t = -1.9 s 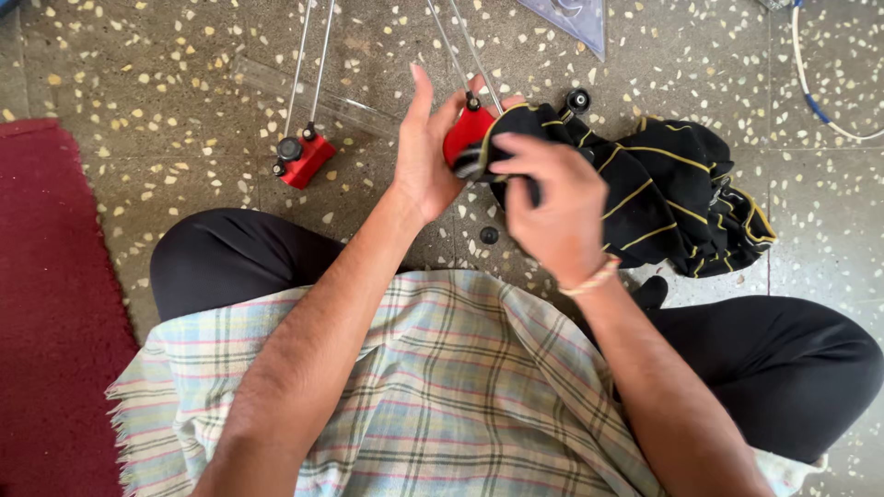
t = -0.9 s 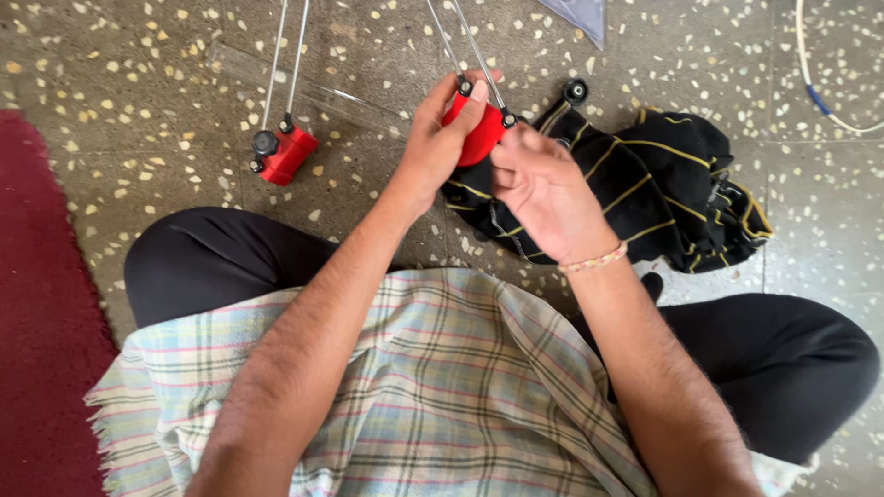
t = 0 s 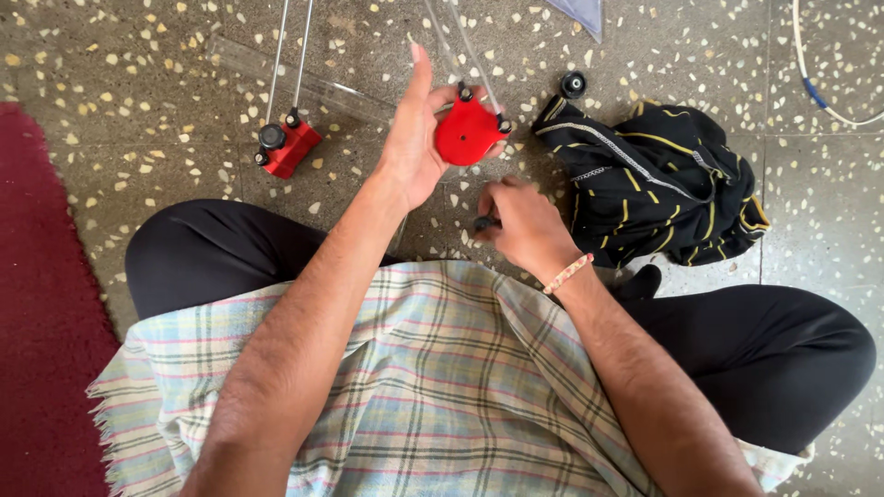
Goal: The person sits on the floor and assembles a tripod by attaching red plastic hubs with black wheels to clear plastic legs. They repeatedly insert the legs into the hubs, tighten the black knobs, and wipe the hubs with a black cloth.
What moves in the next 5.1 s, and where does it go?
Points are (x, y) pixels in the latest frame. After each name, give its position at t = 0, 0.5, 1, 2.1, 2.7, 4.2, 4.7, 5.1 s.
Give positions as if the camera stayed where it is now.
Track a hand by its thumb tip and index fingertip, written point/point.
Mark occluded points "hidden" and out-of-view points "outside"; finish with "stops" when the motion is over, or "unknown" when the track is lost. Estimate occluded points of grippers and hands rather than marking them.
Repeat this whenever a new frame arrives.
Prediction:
round red hub with metal rods: (467, 134) (467, 132) (453, 130) (501, 139) (494, 127) stops
clear plastic L-shaped ruler: (348, 99) (348, 99) (348, 99) (364, 111) (480, 75) (478, 58) (500, 64) (469, 60)
black cloth with yellow stripes: (660, 182) (660, 182) (660, 182) (660, 182) (705, 187) (677, 184) (680, 185) (677, 176)
small flat black washer: (485, 224) (480, 185) (473, 133) (497, 140) stops
left hand: (409, 52)/(482, 93) (435, 38)/(480, 93) (444, 54)/(482, 114) (432, 176)/(393, 171) (452, 153)/(451, 152) (485, 132)/(492, 159) (514, 158)/(523, 148) (498, 157)/(510, 148)
right hand: (480, 241)/(487, 215) (525, 147)/(526, 142) (468, 154)/(475, 128) (521, 133)/(510, 116) (577, 115)/(586, 86) (531, 158)/(537, 149) (536, 147)/(545, 152) (531, 149)/(533, 147)

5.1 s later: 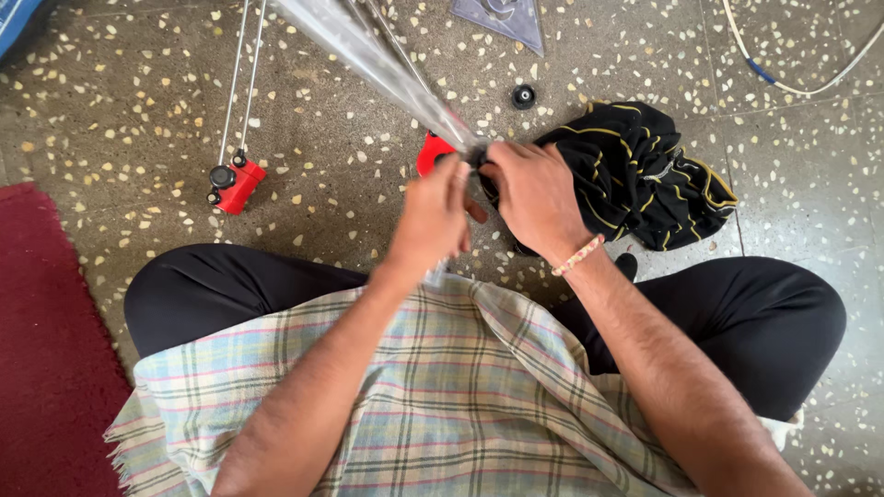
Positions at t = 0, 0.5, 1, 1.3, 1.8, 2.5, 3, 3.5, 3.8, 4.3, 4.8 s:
clear plastic L-shaped ruler: (414, 97) (461, 99) (416, 89) (432, 96) (445, 95) (430, 94) (440, 93) (440, 94) (439, 92) (459, 99) (446, 104)
left hand: (464, 178)/(477, 169) (487, 171)/(494, 168) (453, 158)/(470, 174) (452, 158)/(465, 184) (468, 178)/(470, 208) (457, 165)/(459, 153) (448, 153)/(429, 189) (453, 157)/(433, 194) (453, 159)/(438, 200) (457, 163)/(433, 202) (463, 168)/(437, 195)
right hand: (493, 168)/(495, 165) (504, 175)/(512, 183) (491, 147)/(493, 137) (511, 173)/(485, 174) (496, 173)/(486, 165) (472, 166)/(498, 169) (462, 192)/(468, 190) (457, 181)/(469, 174) (478, 153)/(486, 175) (461, 197)/(478, 183) (466, 185)/(485, 185)

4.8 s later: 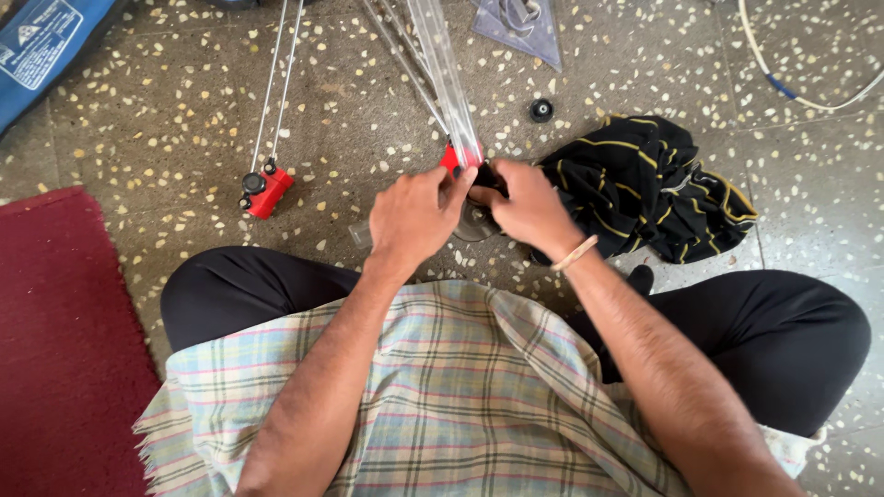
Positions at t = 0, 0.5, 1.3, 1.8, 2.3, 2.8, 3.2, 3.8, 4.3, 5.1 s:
clear plastic L-shaped ruler: (454, 113) (450, 112) (429, 109) (398, 101) (399, 113) (394, 123) (399, 154) (408, 203) (395, 192) (406, 216)
left hand: (471, 176)/(446, 202) (468, 171)/(453, 183) (459, 161)/(446, 191) (455, 156)/(447, 182) (460, 160)/(453, 179) (466, 164)/(464, 182) (485, 182)/(488, 192) (501, 195)/(506, 201) (487, 188)/(491, 196) (509, 206)/(478, 169)
right hand: (475, 191)/(494, 192) (491, 161)/(499, 171) (486, 196)/(484, 178) (482, 187)/(485, 170) (499, 147)/(505, 169) (508, 144)/(512, 170) (525, 137)/(521, 165) (523, 137)/(521, 168) (519, 140)/(520, 165) (485, 169)/(495, 177)

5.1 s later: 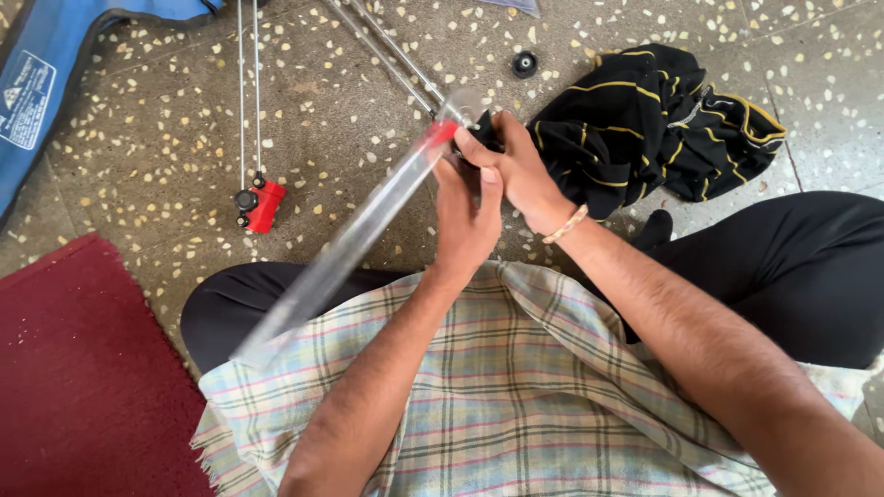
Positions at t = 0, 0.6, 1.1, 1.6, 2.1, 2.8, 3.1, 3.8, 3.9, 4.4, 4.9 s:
clear plastic L-shaped ruler: (387, 200) (330, 115) (409, 95) (386, 89) (386, 97) (380, 95) (404, 96) (408, 102) (415, 104) (420, 100) (342, 115)
black cloth with yellow stripes: (652, 127) (660, 128) (638, 128) (639, 127) (633, 134) (635, 134) (632, 123) (627, 133) (624, 133) (632, 132) (638, 128)
left hand: (489, 169)/(454, 136) (414, 130)/(446, 147) (492, 218)/(469, 192) (484, 204)/(460, 191) (465, 194)/(439, 186) (457, 184)/(428, 179) (482, 219)/(463, 201) (487, 219)/(455, 212) (482, 218)/(452, 202) (486, 214)/(453, 205) (489, 164)/(457, 164)
right hand: (461, 135)/(478, 141) (482, 117)/(488, 134) (439, 164)/(474, 144) (455, 153)/(479, 152) (451, 165)/(462, 154) (453, 153)/(460, 142) (433, 172)/(479, 167) (440, 159)/(459, 162) (446, 136)/(464, 150) (444, 156)/(469, 163) (469, 112)/(474, 133)

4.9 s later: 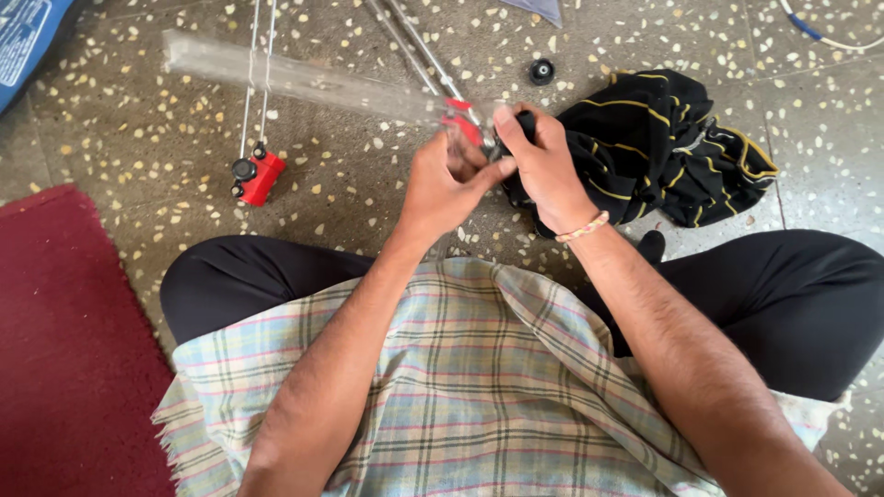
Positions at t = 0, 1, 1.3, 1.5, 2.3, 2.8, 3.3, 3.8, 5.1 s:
round red hub with metal rods: (463, 127) (463, 127) (456, 142) (458, 143) (454, 143) (462, 137) (455, 113) (453, 109) (445, 113)
clear plastic L-shaped ruler: (373, 95) (359, 70) (354, 78) (355, 82) (358, 84) (355, 85) (387, 87) (395, 59) (389, 58)
left hand: (509, 165)/(477, 160) (407, 110)/(392, 145) (402, 114)/(397, 148) (400, 114)/(394, 149) (402, 118)/(394, 152) (398, 118)/(391, 150) (430, 138)/(424, 145) (437, 107)/(448, 120) (426, 97)/(444, 116)
right hand: (499, 112)/(498, 132) (475, 133)/(493, 106) (466, 145)/(492, 120) (464, 147)/(489, 122) (468, 133)/(487, 119) (491, 122)/(496, 113) (493, 94)/(498, 82) (471, 113)/(499, 77) (474, 118)/(493, 85)

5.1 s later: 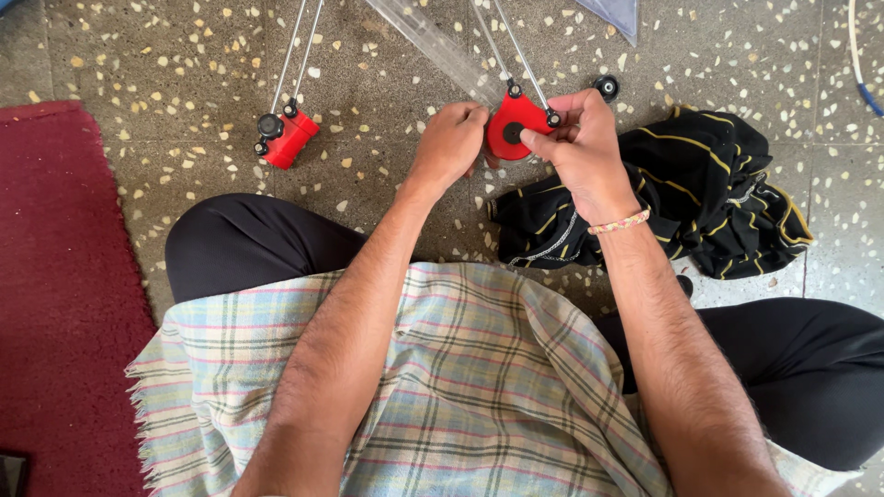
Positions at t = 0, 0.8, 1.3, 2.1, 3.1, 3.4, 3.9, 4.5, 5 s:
round red hub with metal rods: (517, 128) (514, 134) (513, 135) (506, 136) (505, 149) stops
clear plastic L-shaped ruler: (453, 64) (453, 70) (449, 69) (444, 67) (467, 78) (468, 81) (477, 80) stops
round black knob: (606, 87) (606, 87) (606, 87) (523, 130) (504, 146) (503, 147) (506, 155) (499, 157) (485, 156)
left hand: (482, 108)/(493, 129) (510, 123)/(494, 145) (507, 127)/(496, 146) (500, 129)/(489, 141) (491, 116)/(490, 149) (492, 120)/(492, 148) (496, 119)/(483, 155) (494, 121)/(480, 159) (490, 122)/(476, 160)
right hand: (526, 137)/(551, 110) (525, 139)/(546, 113) (600, 113)/(609, 67) (516, 155)/(523, 116) (504, 172)/(488, 144) (499, 171)/(493, 139) (482, 186)/(517, 149) (484, 176)/(521, 157) (481, 172)/(504, 136)

